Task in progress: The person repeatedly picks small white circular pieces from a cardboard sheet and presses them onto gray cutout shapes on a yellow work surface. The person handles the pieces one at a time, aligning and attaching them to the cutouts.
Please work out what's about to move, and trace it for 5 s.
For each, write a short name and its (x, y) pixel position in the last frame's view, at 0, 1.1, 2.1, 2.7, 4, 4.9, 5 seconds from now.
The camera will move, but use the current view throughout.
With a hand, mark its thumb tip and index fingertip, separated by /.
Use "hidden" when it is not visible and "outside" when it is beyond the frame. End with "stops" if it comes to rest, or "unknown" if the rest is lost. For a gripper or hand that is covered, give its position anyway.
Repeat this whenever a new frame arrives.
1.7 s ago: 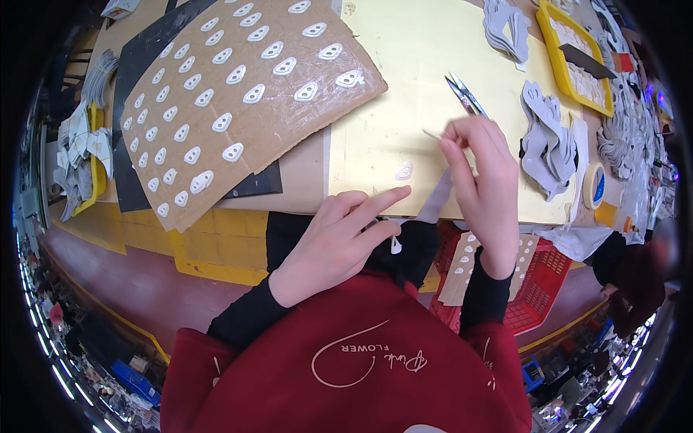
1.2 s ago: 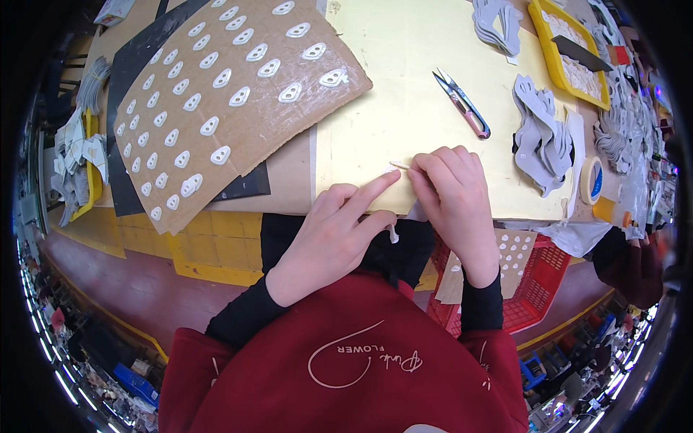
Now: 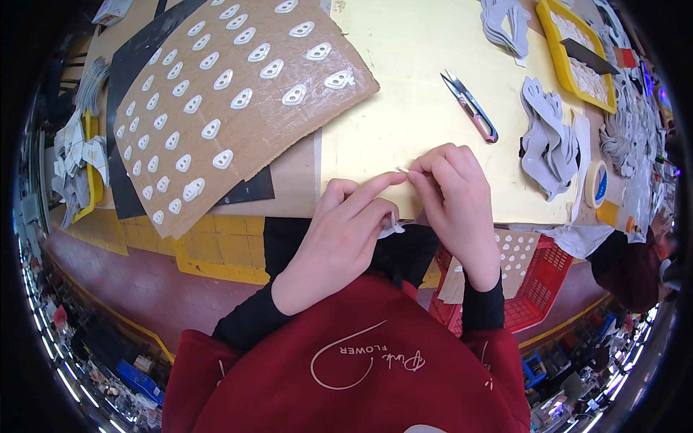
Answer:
thin wooden swab stick: (404, 171) (430, 125) (450, 133) stops
gray fabric cutout strip: (394, 226) (430, 206) (381, 230) (392, 226) (381, 215) (387, 200) (387, 200)
left hand: (374, 224)/(391, 218) (374, 226)/(384, 219) (357, 232)/(370, 222) (376, 218)/(392, 209) (379, 196)/(373, 183) (378, 201)/(373, 193) (377, 201)/(373, 192)
right hand: (417, 173)/(422, 170) (445, 132)/(450, 130) (411, 179)/(411, 168) (417, 174)/(418, 160) (415, 179)/(417, 169) (410, 189)/(413, 181) (409, 190)/(413, 182)

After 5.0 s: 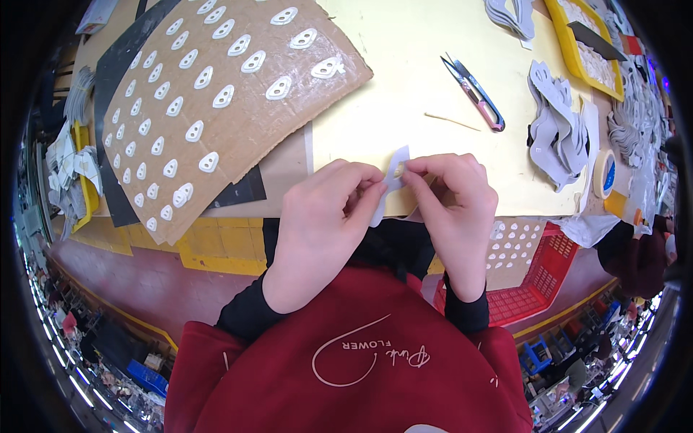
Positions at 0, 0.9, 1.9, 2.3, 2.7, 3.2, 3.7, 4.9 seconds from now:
gray fabric cutout strip: (387, 189) (388, 176) (391, 174) (390, 175) (386, 168) (379, 174) (380, 174) (388, 179)
left hand: (375, 191)/(371, 182) (370, 171)/(365, 167) (375, 170)/(372, 158) (376, 173)/(373, 160) (378, 172)/(376, 160) (385, 175)/(385, 153) (388, 175)/(390, 151) (381, 162)/(381, 150)

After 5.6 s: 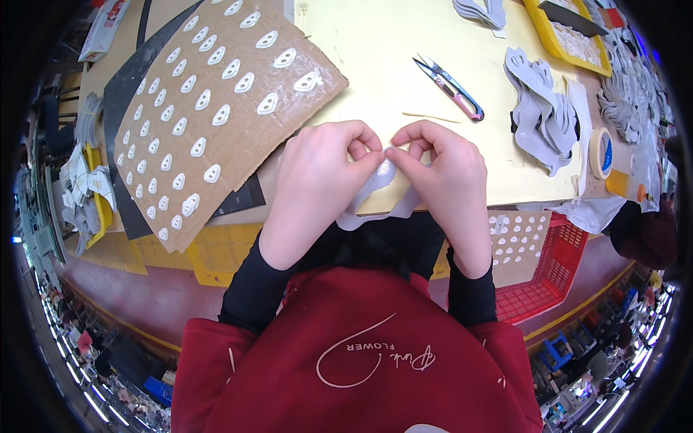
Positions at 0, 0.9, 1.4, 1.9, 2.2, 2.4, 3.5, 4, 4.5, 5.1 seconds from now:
gray fabric cutout strip: (366, 192) (399, 207) (404, 225) (409, 228) (406, 236) (408, 239) (406, 225) (410, 225) (407, 187) (409, 182)
small white eyelet piece: (382, 168) (400, 185) (413, 198) (413, 207) (411, 213) (414, 215) (415, 198) (414, 207) (414, 195) (416, 194)
left hand: (381, 156)/(370, 151) (383, 189)/(378, 159) (405, 210)/(403, 195) (405, 216)/(403, 215) (398, 222)/(397, 218) (403, 227)/(402, 222) (398, 201)/(399, 201) (403, 210)/(397, 212) (403, 202)/(401, 199) (404, 211)/(401, 197)
right hand: (398, 156)/(404, 148) (412, 191)/(420, 178) (413, 209)/(416, 203) (412, 212)/(414, 209) (414, 219)/(415, 218) (414, 215)/(415, 219) (416, 208)/(419, 207) (416, 216)/(422, 217) (407, 211)/(411, 207) (412, 209)/(418, 211)

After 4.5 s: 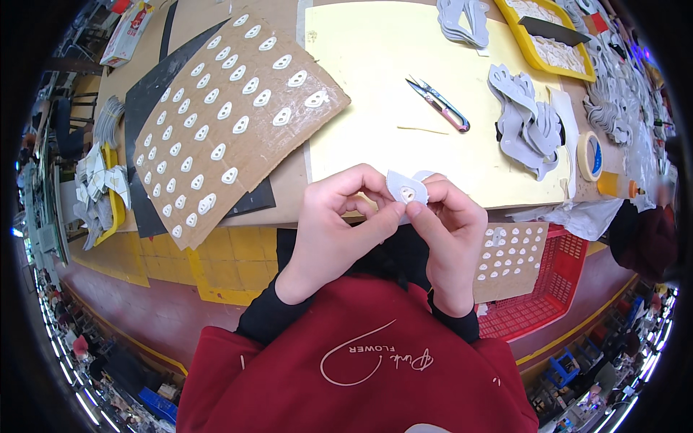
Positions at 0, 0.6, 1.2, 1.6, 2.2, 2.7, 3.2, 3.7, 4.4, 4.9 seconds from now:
gray fabric cutout strip: (401, 186) (402, 183) (404, 205) (400, 205) (404, 237) (414, 203) (397, 212) (396, 209) (390, 231) (386, 239)
small white eyelet piece: (407, 194) (408, 193) (406, 192) (410, 213) (406, 224) (415, 189) (404, 198) (403, 190) (396, 218) (393, 226)
left hand: (397, 199)/(395, 197) (398, 208)/(396, 196) (396, 207)/(394, 202) (403, 225)/(400, 230) (394, 219)/(397, 229) (401, 192)/(400, 195) (396, 200)/(398, 196) (393, 193)/(395, 188) (387, 209)/(385, 220) (388, 218)/(383, 226)
right hand: (401, 208)/(404, 205) (406, 207)/(411, 208) (408, 199)/(411, 209) (412, 211)/(413, 223) (413, 220)/(408, 237) (426, 191)/(415, 195) (413, 197)/(408, 196) (412, 192)/(405, 191) (399, 212)/(409, 216) (396, 213)/(401, 225)

